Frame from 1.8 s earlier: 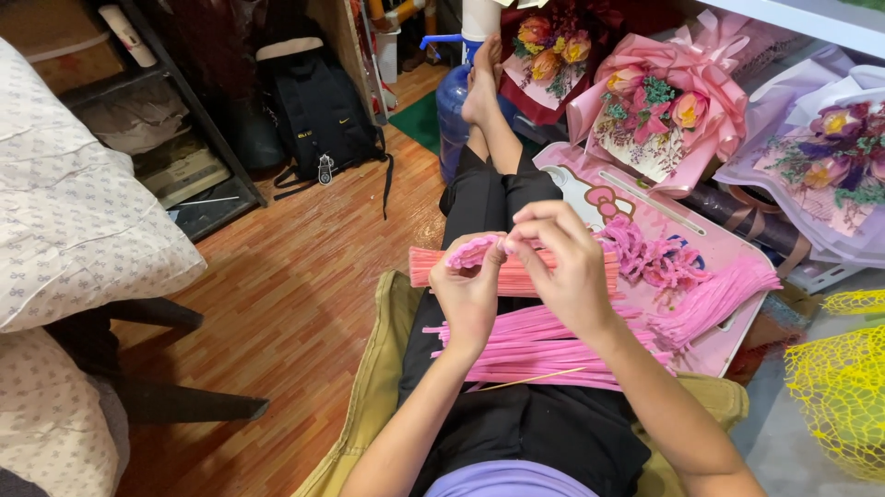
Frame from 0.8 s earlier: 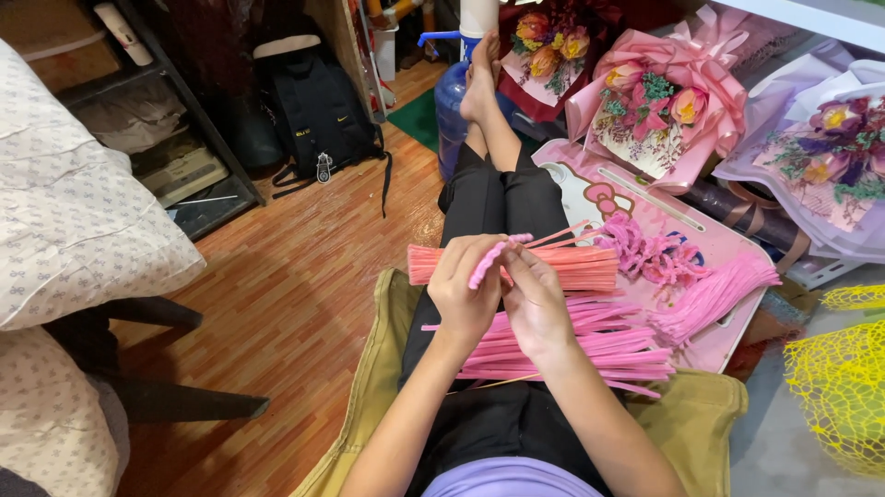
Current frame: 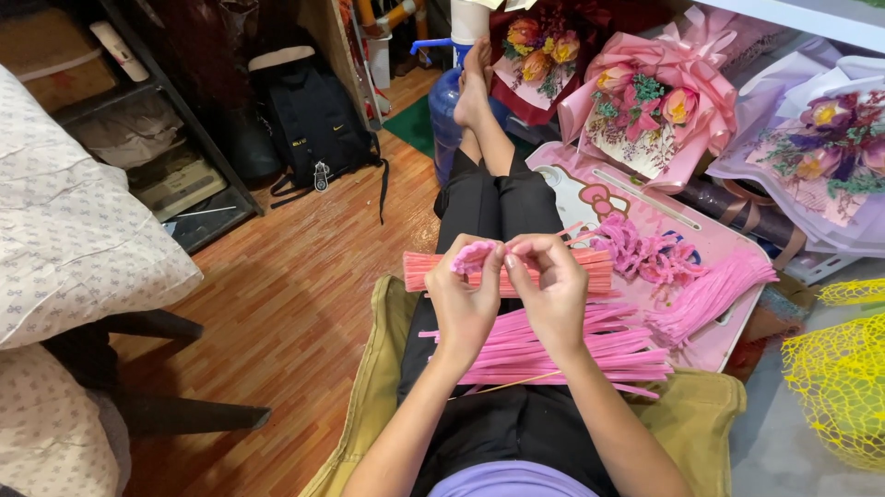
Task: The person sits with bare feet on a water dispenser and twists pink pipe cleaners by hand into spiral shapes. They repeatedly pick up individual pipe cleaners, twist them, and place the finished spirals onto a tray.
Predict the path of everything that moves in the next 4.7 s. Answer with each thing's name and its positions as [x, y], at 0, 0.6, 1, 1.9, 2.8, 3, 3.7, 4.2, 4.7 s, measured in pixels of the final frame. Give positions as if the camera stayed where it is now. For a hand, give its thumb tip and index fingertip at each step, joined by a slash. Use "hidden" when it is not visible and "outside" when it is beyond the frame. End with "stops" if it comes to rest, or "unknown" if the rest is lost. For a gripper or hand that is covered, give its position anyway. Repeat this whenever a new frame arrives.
pink and coral pipe cleaner petal: [476, 254] [475, 264] [476, 262] [475, 258] [494, 252] [492, 260] [526, 267] [569, 266] [559, 261]
left hand: [501, 244]/[504, 254] [511, 253]/[509, 260] [515, 255]/[513, 262] [511, 251]/[505, 262] [496, 244]/[489, 205] [514, 257]/[517, 253] [530, 279]/[523, 240] [543, 283]/[537, 277] [536, 282]/[527, 281]
right hand: [504, 257]/[509, 254] [513, 266]/[520, 258] [511, 272]/[521, 275] [508, 261]/[504, 256] [502, 274]/[499, 289] [494, 283]/[497, 296] [506, 303]/[503, 275] [532, 268]/[538, 261] [529, 260]/[537, 260]

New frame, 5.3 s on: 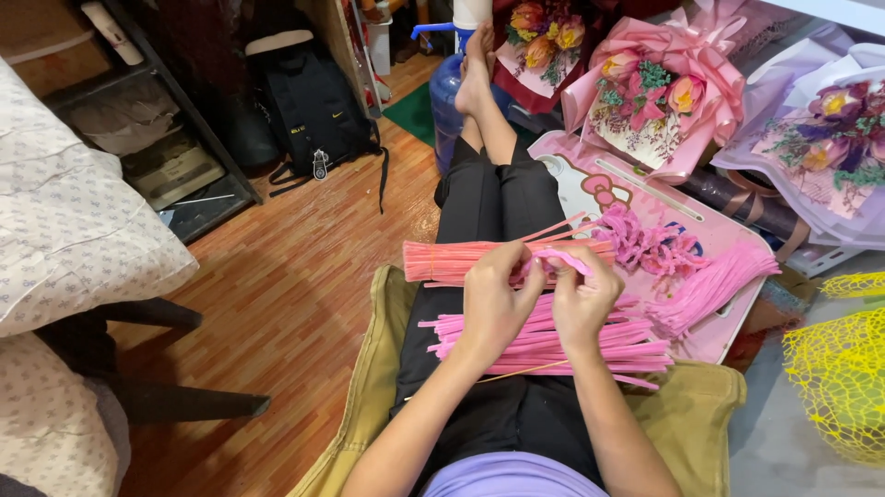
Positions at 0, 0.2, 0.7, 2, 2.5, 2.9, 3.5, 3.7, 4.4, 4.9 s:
pink and coral pipe cleaner petal: [557, 258] [550, 250] [531, 250] [513, 242] [509, 245] [510, 244] [518, 250] [517, 250] [530, 244] [602, 264]
left hand: [535, 264]/[529, 270] [523, 258]/[521, 268] [512, 255]/[514, 254] [497, 246]/[496, 258] [492, 240]/[490, 242] [494, 239]/[492, 241] [507, 251]/[501, 252] [507, 251]/[500, 255] [517, 250]/[512, 246] [577, 301]/[574, 294]
right hand: [547, 243]/[545, 253] [526, 245]/[533, 241] [514, 250]/[518, 254] [512, 241]/[498, 235] [504, 252]/[500, 256] [500, 254]/[487, 256] [513, 250]/[510, 257] [513, 240]/[510, 254] [535, 240]/[525, 247] [646, 272]/[630, 226]

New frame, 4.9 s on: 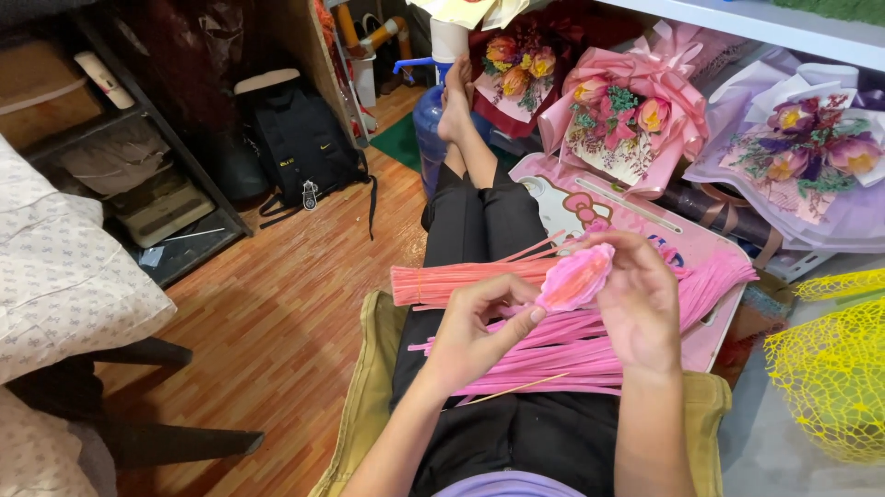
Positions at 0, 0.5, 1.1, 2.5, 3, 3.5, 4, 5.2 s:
pink and coral pipe cleaner petal: [575, 277] [590, 303] [564, 305] [556, 273] [552, 268] [544, 276] [542, 278] [523, 274]
left hand: [554, 313]/[550, 306] [573, 341]/[574, 324] [538, 319]/[540, 316] [531, 288]/[524, 293] [528, 283]/[521, 289] [524, 291]/[514, 295] [524, 294]/[513, 303] [508, 291]/[497, 300]
right hand: [616, 283]/[601, 240] [615, 262]/[601, 280] [586, 271]/[587, 291] [529, 265]/[525, 266] [520, 262]/[527, 270] [521, 276]/[518, 271] [526, 262]/[516, 267] [518, 265]/[518, 278]

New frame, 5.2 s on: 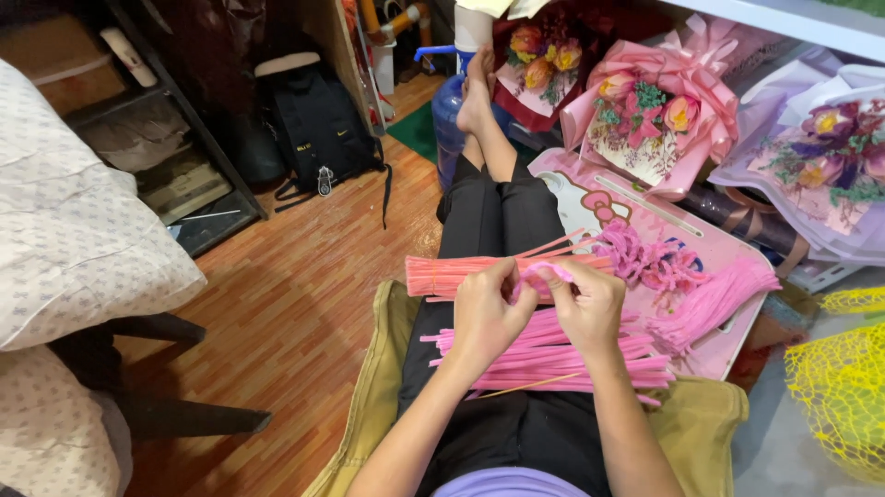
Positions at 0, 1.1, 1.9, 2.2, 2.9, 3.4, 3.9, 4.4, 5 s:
pink and coral pipe cleaner petal: [543, 273] [549, 280] [518, 259] [531, 266] [552, 290] [554, 293] [554, 302] [556, 290] [543, 273]
left hand: [526, 290]/[514, 298] [540, 276]/[536, 281] [537, 276]/[516, 273] [527, 257]/[526, 271] [535, 271]/[539, 286] [536, 280]/[541, 292] [548, 292]/[554, 297] [543, 279]/[545, 291] [528, 261]/[541, 275]
right hand: [539, 264]/[538, 277] [543, 288]/[553, 265] [544, 308]/[537, 265] [554, 292]/[547, 283] [574, 295]/[561, 298] [571, 289]/[558, 298] [570, 298]/[563, 307] [580, 279]/[570, 295] [559, 280]/[552, 286]

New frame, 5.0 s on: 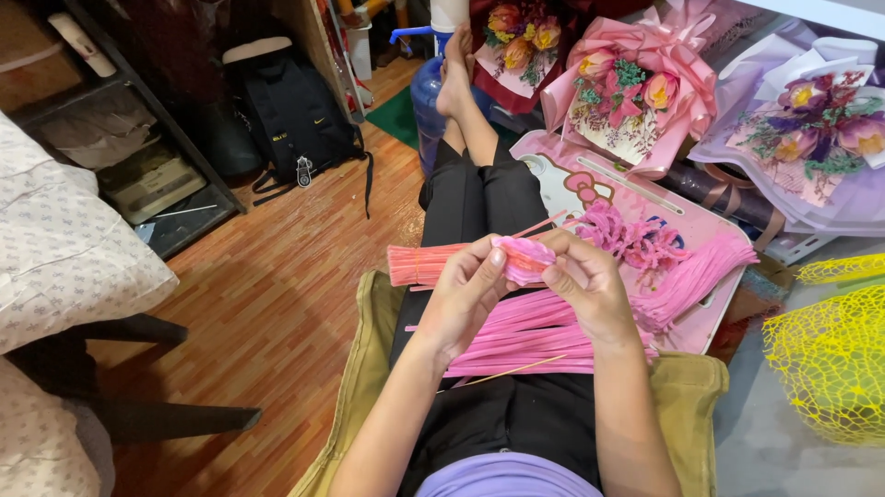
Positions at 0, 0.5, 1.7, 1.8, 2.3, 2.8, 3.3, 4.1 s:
pink and coral pipe cleaner petal: [523, 258] [521, 261] [513, 258] [510, 257] [502, 260] [500, 240] [508, 251] [481, 239]
left hand: [507, 246]/[521, 259] [525, 254]/[519, 274] [532, 257]/[521, 271] [522, 257]/[509, 270] [494, 239]/[495, 256] [479, 224]/[482, 235] [480, 235]/[486, 241] [458, 230]/[466, 206]
right hand: [539, 264]/[533, 270] [534, 267]/[534, 270] [524, 262]/[530, 274] [521, 261]/[528, 271] [502, 277]/[516, 277] [516, 249]/[515, 244] [533, 246]/[531, 234] [508, 264]/[511, 260]

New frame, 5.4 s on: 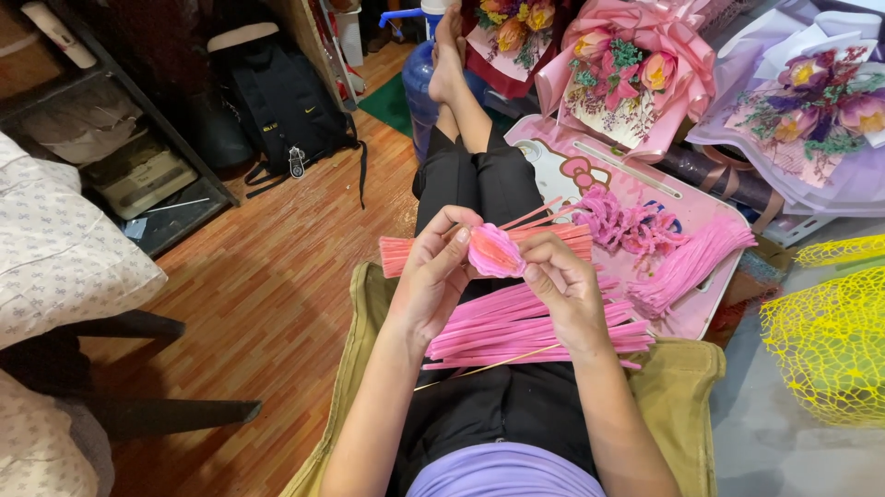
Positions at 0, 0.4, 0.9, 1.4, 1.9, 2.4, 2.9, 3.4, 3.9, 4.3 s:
pink and coral pipe cleaner petal: [494, 251] [506, 257] [516, 250] [645, 175] [597, 201] stops
single pink pipe cleaner: hidden hidden hidden hidden hidden hidden [531, 279] [500, 235] [388, 265] [402, 277]
left hand: [468, 231]/[480, 224] [482, 233]/[501, 225] [485, 232]/[508, 231] [463, 229]/[485, 226] [455, 226]/[470, 219] [450, 224]/[468, 219] [466, 232]/[482, 229] [445, 215]/[451, 204] [333, 201]/[355, 198] [338, 202]/[366, 198]
right hand: [522, 262]/[516, 272] [534, 263]/[534, 277] [539, 259]/[537, 264] [647, 189]/[649, 186] [596, 243]/[584, 232] [509, 301]/[507, 296] [508, 282]/[509, 279] [492, 238]/[486, 236] [507, 281]/[512, 289] [509, 285]/[511, 281]

